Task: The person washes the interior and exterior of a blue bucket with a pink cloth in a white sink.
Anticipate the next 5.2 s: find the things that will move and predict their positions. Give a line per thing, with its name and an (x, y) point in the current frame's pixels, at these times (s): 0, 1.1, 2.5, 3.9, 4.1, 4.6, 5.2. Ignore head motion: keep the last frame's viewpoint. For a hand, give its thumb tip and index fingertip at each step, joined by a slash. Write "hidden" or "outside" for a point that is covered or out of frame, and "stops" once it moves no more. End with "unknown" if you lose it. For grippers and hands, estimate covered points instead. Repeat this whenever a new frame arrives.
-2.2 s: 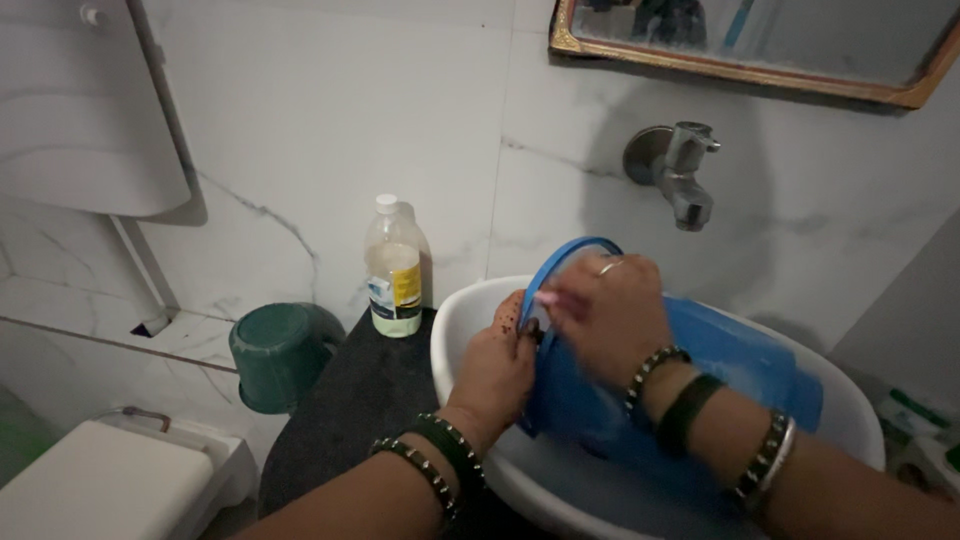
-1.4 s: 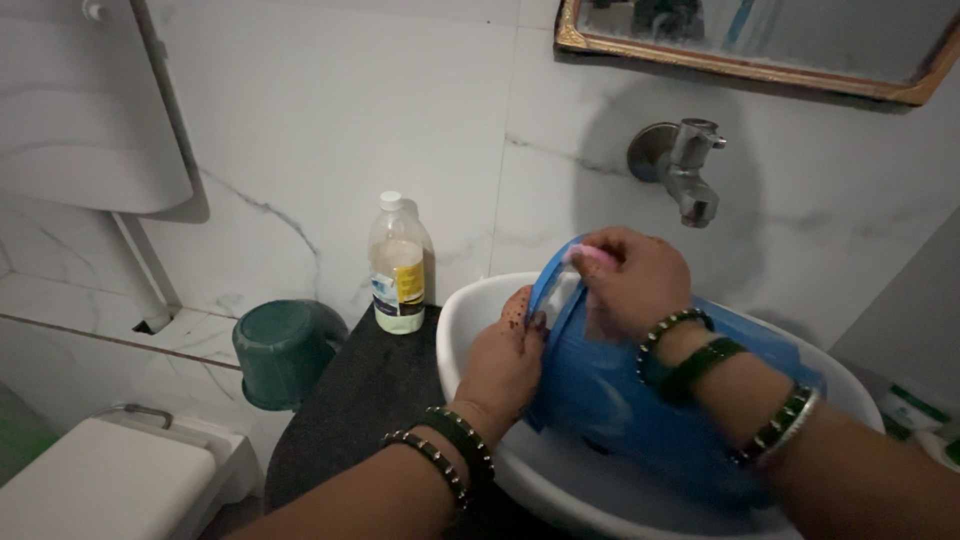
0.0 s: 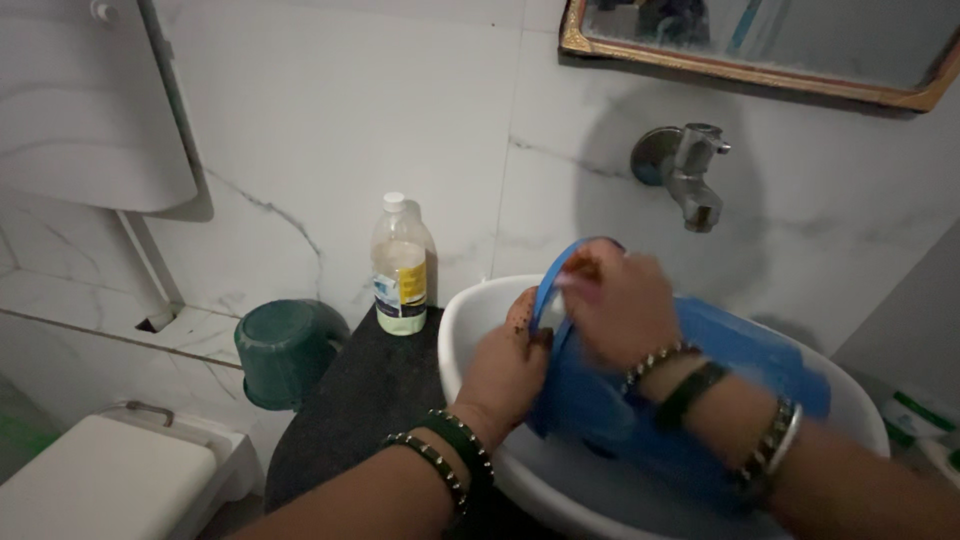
pink cloth: (573, 283) (556, 313) (588, 266) (540, 315) (547, 303) (563, 314) (566, 330)
left hand: (541, 334)/(539, 287) (537, 338)/(539, 284) (542, 359)/(527, 307) (514, 307)/(522, 285) (523, 304)/(535, 285) (537, 362)/(533, 275) (537, 354)/(554, 299)
right hand: (565, 284)/(575, 270) (548, 302)/(578, 255) (572, 256)/(604, 209) (533, 312)/(533, 274) (541, 309)/(546, 271) (554, 316)/(551, 294) (565, 338)/(566, 296)

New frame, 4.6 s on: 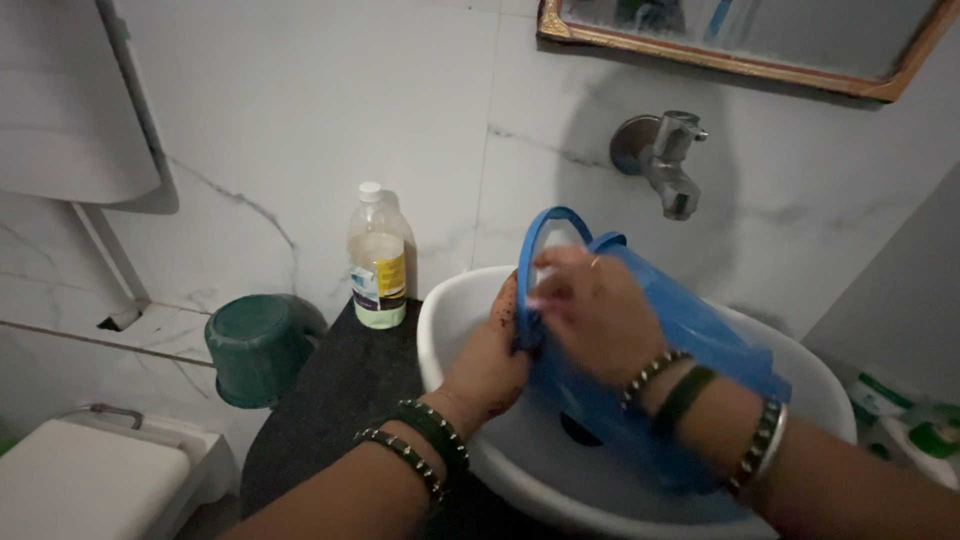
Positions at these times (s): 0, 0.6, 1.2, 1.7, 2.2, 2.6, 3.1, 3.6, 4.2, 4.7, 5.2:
blue plastic bucket: (663, 348) (662, 348) (668, 348) (648, 349) (663, 342) (670, 353) (675, 351) (652, 366) (671, 355) stops
pink cloth: (545, 303) (548, 319) (572, 297) (581, 275) (570, 285) (579, 293) (574, 302) (628, 293) (562, 299) (574, 289) (588, 287)
left hand: (519, 353)/(514, 265) (519, 344)/(535, 289) (509, 347)/(525, 313) (524, 324)/(518, 301) (520, 315)/(511, 271) (535, 321)/(535, 306) (535, 326)/(544, 318) (549, 325)/(537, 325) (530, 333)/(536, 332) (526, 317)/(536, 325) (519, 316)/(528, 331)
right hand: (536, 306)/(533, 284) (547, 327)/(547, 285) (546, 348)/(542, 328) (586, 315)/(563, 276) (576, 337)/(545, 308) (596, 303)/(577, 264) (592, 314)/(575, 291) (635, 271)/(623, 244) (577, 337)/(549, 303) (580, 343)/(544, 305) (587, 326)/(555, 302)

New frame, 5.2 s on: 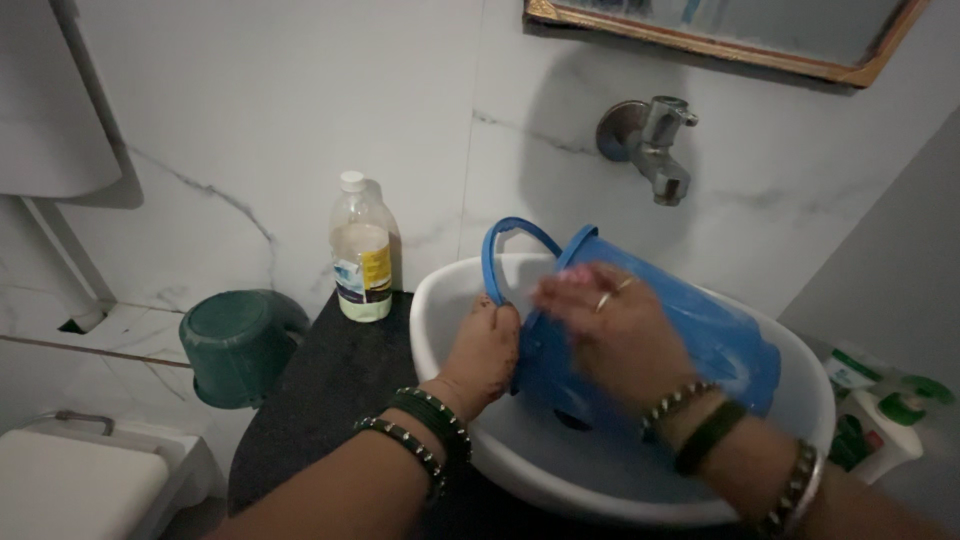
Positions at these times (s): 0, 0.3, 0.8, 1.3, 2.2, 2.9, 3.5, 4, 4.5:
blue plastic bucket: (657, 345) (655, 337) (626, 354) (620, 358) (616, 362) (617, 365) (620, 364) (646, 339) (624, 354)
pink cloth: (574, 278) (580, 287) (600, 298) (589, 287) (595, 295) (586, 292) (575, 257) (561, 317) (588, 295)
left hand: (505, 309)/(514, 324) (508, 317)/(509, 321) (511, 320)/(513, 329) (510, 323)/(474, 258) (498, 341)/(503, 331) (493, 352)/(500, 338) (498, 350)/(503, 339) (512, 310)/(514, 308) (519, 310)/(520, 311)
right hand: (575, 317)/(542, 293) (566, 333)/(530, 306) (605, 266)/(580, 242) (571, 291)/(560, 247) (596, 284)/(564, 250) (585, 291)/(556, 253) (586, 293)/(557, 253) (559, 370)/(529, 318) (583, 261)/(578, 250)

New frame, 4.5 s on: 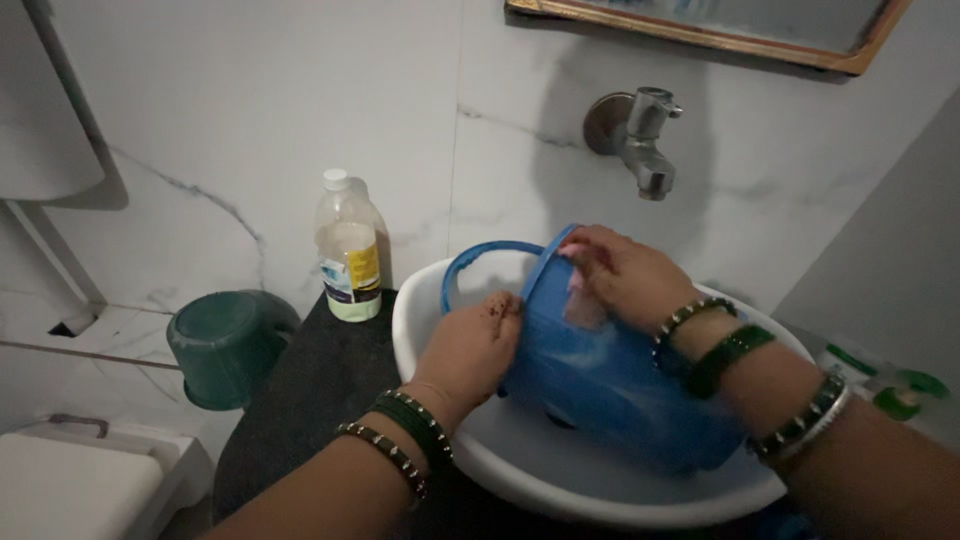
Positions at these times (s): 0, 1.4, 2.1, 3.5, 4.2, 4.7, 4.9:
pink cloth: (582, 293) (586, 308) (588, 311) (591, 310) (614, 286) (597, 292) (596, 296)
left hand: (512, 309)/(513, 309) (538, 281)/(554, 274) (541, 283)/(552, 285) (532, 267)/(527, 283) (537, 276)/(557, 278) (531, 278)/(555, 277) (535, 270)/(551, 277)
right hand: (576, 258)/(571, 247) (593, 301)/(584, 271) (593, 307)/(584, 275) (593, 308)/(583, 272) (612, 252)/(615, 233) (601, 285)/(595, 249) (600, 286)/(594, 250)

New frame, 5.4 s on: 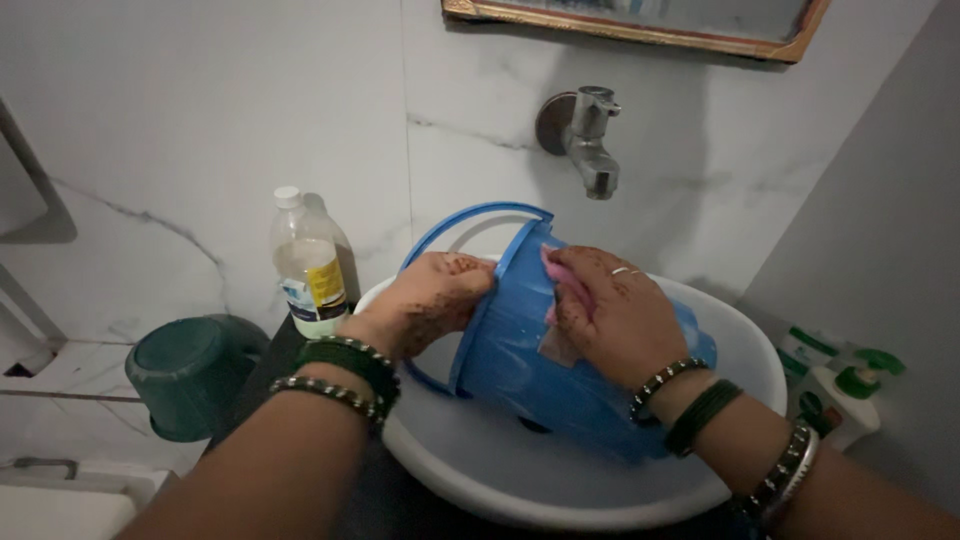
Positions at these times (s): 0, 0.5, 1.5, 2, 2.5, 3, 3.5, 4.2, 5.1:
pink cloth: (561, 300) (560, 301) (561, 311) (567, 306) (571, 306) (607, 327) (623, 308) (615, 305) (610, 305)
left hand: (498, 279)/(504, 290) (501, 259)/(515, 300) (512, 249)/(523, 290) (514, 245)/(520, 285) (518, 241)/(521, 282) (517, 263)/(518, 281) (531, 322)/(523, 307) (523, 327)/(511, 299) (519, 326)/(504, 293)
right hand: (562, 293)/(554, 254) (560, 295)/(546, 259) (580, 358)/(534, 323) (587, 354)/(533, 312) (588, 351)/(543, 323) (585, 353)/(614, 279) (576, 352)/(616, 267) (572, 360)/(607, 265) (569, 359)/(602, 265)

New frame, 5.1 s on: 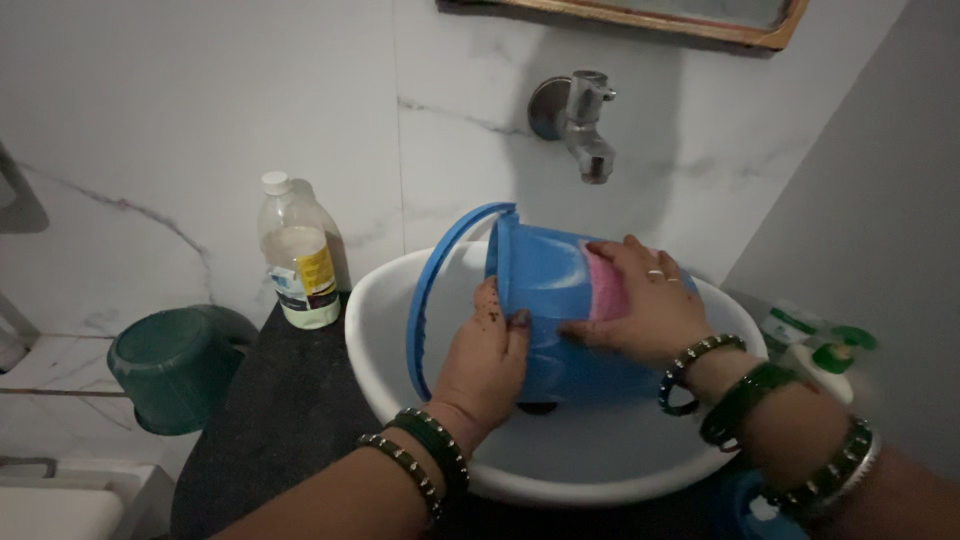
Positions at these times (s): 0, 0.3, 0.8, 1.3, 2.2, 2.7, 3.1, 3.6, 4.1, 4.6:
blue plastic bucket: (582, 315) (582, 315) (582, 316) (583, 315) (592, 314) (585, 320) (586, 316) (587, 318) (580, 320) (541, 329)
pink cloth: (605, 285) (606, 285) (605, 286) (603, 284) (514, 298) (583, 287) (628, 289) (635, 258) (585, 262) hidden
left hand: (518, 309)/(501, 277) (518, 309)/(500, 279) (518, 311)/(498, 277) (521, 309)/(504, 277) (521, 306)/(504, 281) (517, 305)/(507, 282) (523, 306)/(511, 290) (518, 303)/(501, 283) (517, 308)/(508, 293) (530, 275)/(522, 225)
right hand: (566, 340)/(595, 246) (567, 344)/(594, 246) (565, 346)/(594, 247) (558, 344)/(596, 245) (553, 316)/(494, 271) (576, 324)/(575, 262) (612, 331)/(604, 276) (639, 290)/(634, 254) (587, 248)/(586, 236) (619, 282)/(615, 298)

